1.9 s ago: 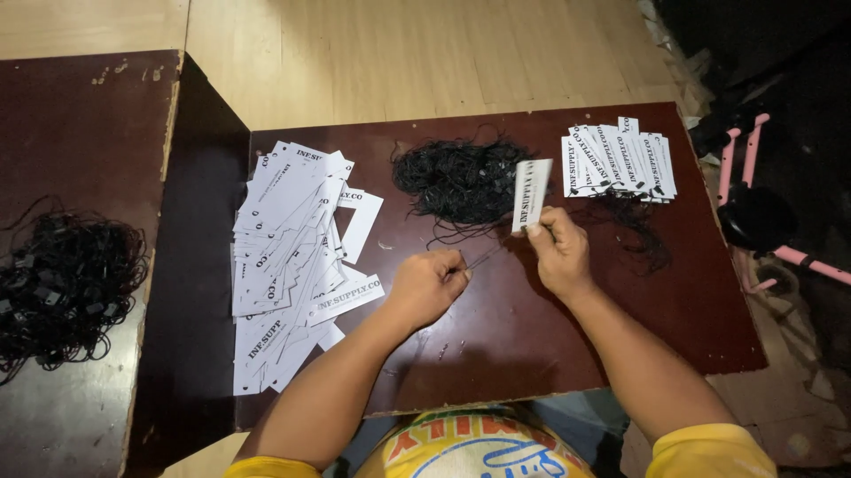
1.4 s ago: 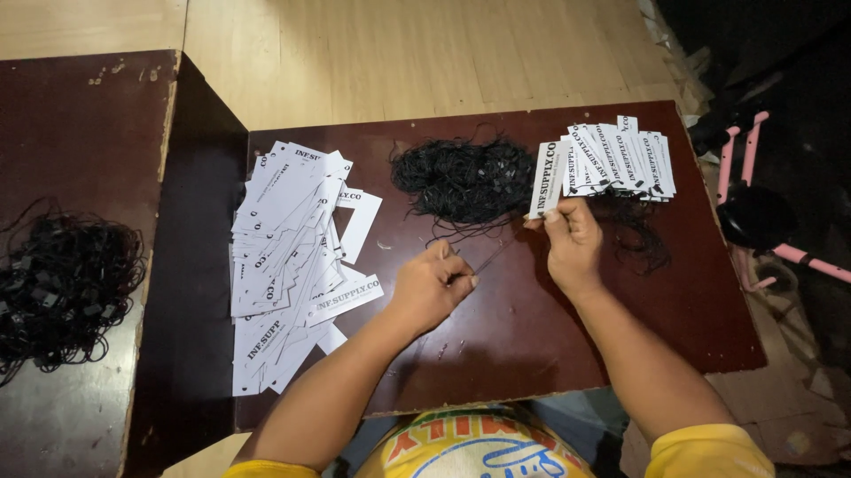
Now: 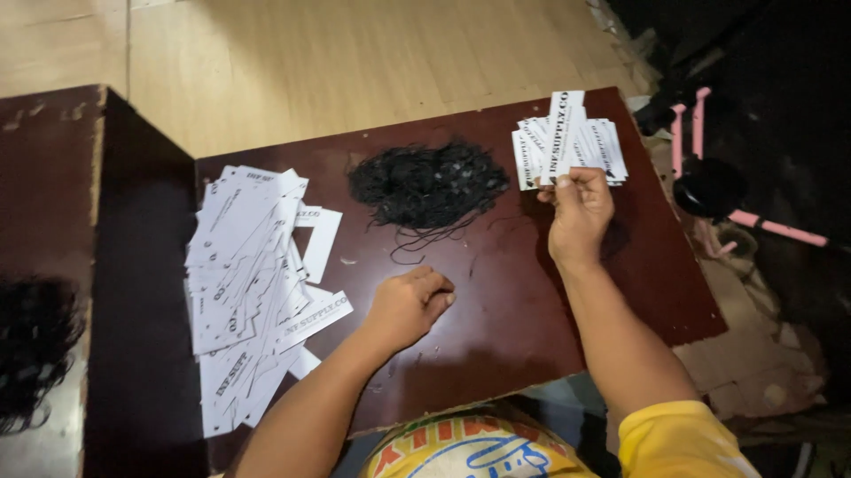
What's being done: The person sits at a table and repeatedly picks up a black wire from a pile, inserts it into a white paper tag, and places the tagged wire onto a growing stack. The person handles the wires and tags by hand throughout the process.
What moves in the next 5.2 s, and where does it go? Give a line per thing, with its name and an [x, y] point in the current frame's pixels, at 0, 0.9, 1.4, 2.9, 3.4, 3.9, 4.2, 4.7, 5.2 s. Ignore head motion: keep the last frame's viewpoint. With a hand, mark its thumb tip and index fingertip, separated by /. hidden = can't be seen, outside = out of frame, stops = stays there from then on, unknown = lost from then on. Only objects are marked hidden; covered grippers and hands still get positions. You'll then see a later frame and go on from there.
white paper tag with black string: [562, 137] [576, 147] [575, 154] [593, 153] [590, 150] [590, 150] [590, 150] hidden hidden
left hand: [451, 297]/[450, 292] [441, 279]/[446, 273] [460, 280]/[461, 255] [488, 271]/[492, 257] [487, 273]/[491, 258] [469, 254]/[474, 244] [436, 236]/[436, 226] [436, 246]/[432, 234] [438, 248]/[432, 234]
right hand: [560, 178]/[567, 176] [581, 185]/[581, 181] [583, 183]/[583, 175] [598, 177]/[603, 170] [588, 172]/[598, 169] [516, 199]/[514, 194] [495, 216]/[492, 209] [493, 218]/[491, 211] [497, 215]/[499, 208]

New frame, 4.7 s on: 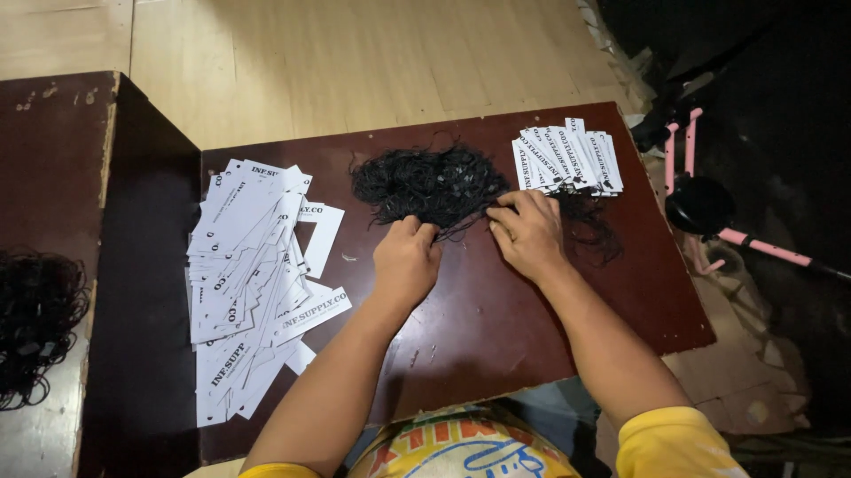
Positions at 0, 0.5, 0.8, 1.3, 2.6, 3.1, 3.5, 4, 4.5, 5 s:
black string: hidden hidden hidden hidden hidden hidden hidden [457, 239] [449, 236] [427, 242]
left hand: [437, 247]/[434, 235] [439, 249]/[434, 235] [439, 249]/[433, 236] [453, 247]/[457, 231] [429, 226]/[438, 220] [415, 217]/[414, 218] [428, 227]/[416, 231] [452, 246]/[447, 245] [437, 234]/[429, 233] [393, 243]/[389, 243]
right hand: [494, 222]/[493, 215] [498, 220]/[500, 213] [497, 221]/[504, 220] [487, 227]/[495, 229] [493, 222]/[487, 220] [497, 220]/[491, 216] [491, 228]/[488, 222] [468, 246]/[459, 225] [463, 242]/[463, 246] [460, 242]/[459, 248]

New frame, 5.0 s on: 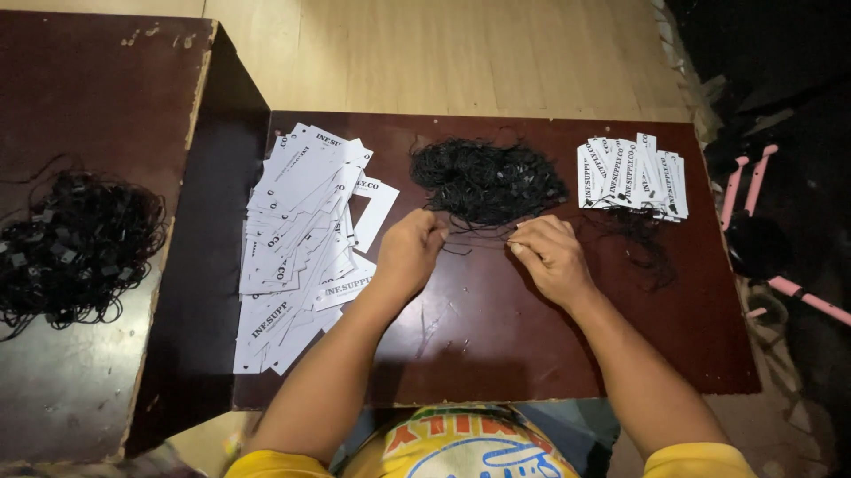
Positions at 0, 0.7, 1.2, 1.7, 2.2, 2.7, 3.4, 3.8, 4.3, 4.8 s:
white paper tag: hidden hidden hidden hidden [303, 176] [331, 186] [361, 205] [427, 242] [423, 272] [425, 273]
black string: [479, 236] [450, 245] [438, 248] [427, 263] [420, 269] [422, 271] [428, 263] [452, 247] stops
left hand: [444, 232]/[439, 231] [441, 238]/[445, 223] [437, 243]/[446, 215] [389, 213]/[391, 200] [314, 201]/[283, 183] [313, 198]/[296, 202] [340, 213]/[344, 192] [419, 270]/[425, 230] [431, 256]/[435, 244] [433, 262]/[444, 233]
right hand: [513, 243]/[510, 248] [455, 257]/[451, 241] [442, 254]/[440, 246] [428, 253]/[427, 259] [421, 262]/[421, 266] [423, 261]/[421, 264] [432, 253]/[430, 260] [453, 237]/[454, 244] stops

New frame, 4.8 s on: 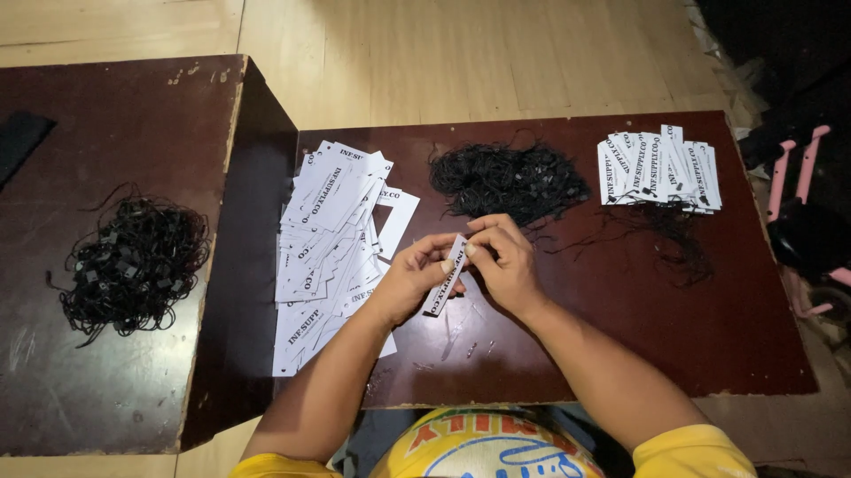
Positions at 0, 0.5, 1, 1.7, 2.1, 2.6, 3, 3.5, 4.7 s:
white paper tag: [445, 275] [450, 281] [452, 282] [451, 284] [452, 294] [460, 294] [437, 298] [443, 299] [439, 268]
black string: [467, 250] [464, 251] [464, 252] [461, 253] [455, 255] [457, 256] [457, 261] [456, 261] [449, 255]
left hand: [452, 264]/[462, 236] [455, 262]/[463, 243] [461, 265]/[460, 245] [452, 256]/[462, 248] [449, 255]/[454, 259] [452, 262]/[453, 262] [450, 259]/[451, 265] [448, 262]/[451, 266] [434, 246]/[435, 254]
right hand: [470, 244]/[470, 251] [467, 247]/[469, 253] [466, 250]/[466, 254] [465, 250]/[466, 257] [459, 257]/[461, 263] stops

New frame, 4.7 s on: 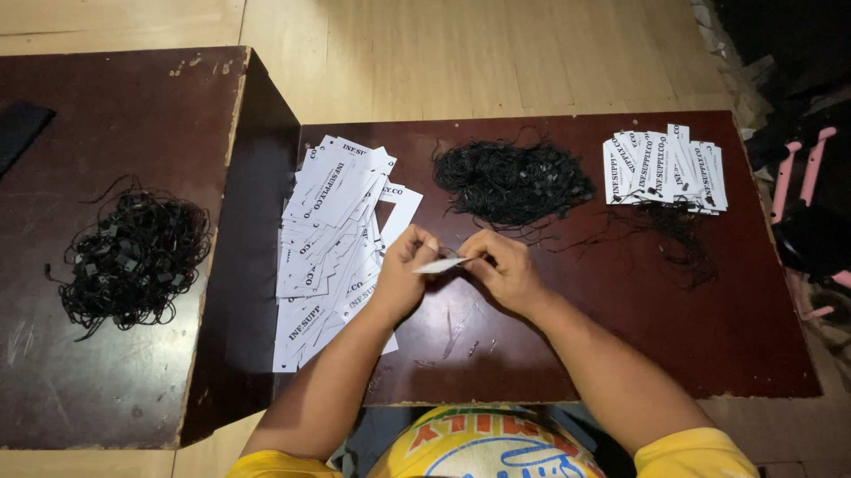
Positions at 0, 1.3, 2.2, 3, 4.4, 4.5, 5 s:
white paper tag: [441, 266] [452, 232] [469, 209] [543, 162] [665, 149] [681, 146] [732, 171]
black string: [452, 252] [466, 260] [456, 254] [495, 244] [597, 231] [606, 230] [652, 229]
left hand: [436, 243]/[438, 251] [457, 268]/[456, 266] [425, 249]/[418, 259] [468, 279]/[463, 281] [469, 283]/[471, 275] stops
right hand: [464, 257]/[467, 261] [477, 245]/[482, 245] [484, 235]/[483, 236] [536, 200]/[538, 198] [658, 191]/[662, 187] [673, 188]/[681, 182] [726, 207]/[734, 201]

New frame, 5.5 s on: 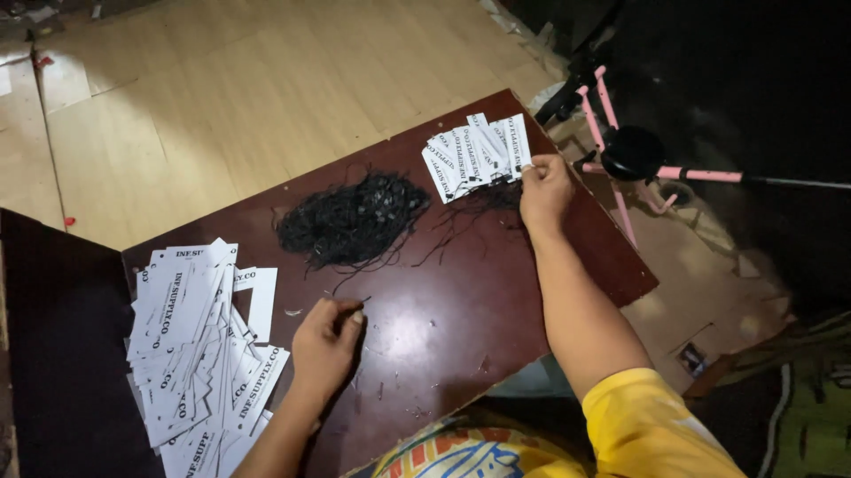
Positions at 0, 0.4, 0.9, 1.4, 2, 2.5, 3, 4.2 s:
left hand: [356, 318]/[356, 309] [362, 263]/[364, 253] [410, 263]/[412, 251] [424, 270]/[423, 262] [360, 306]/[352, 300] [310, 301]/[296, 289] [355, 291]/[347, 299] [418, 268]/[405, 247]
right hand: [530, 170]/[533, 164] [526, 171]/[531, 165] [522, 172]/[524, 168] [512, 182]/[522, 162] [417, 243]/[408, 235] [416, 241]/[408, 237] [431, 230]/[424, 227] [426, 237]/[429, 234]

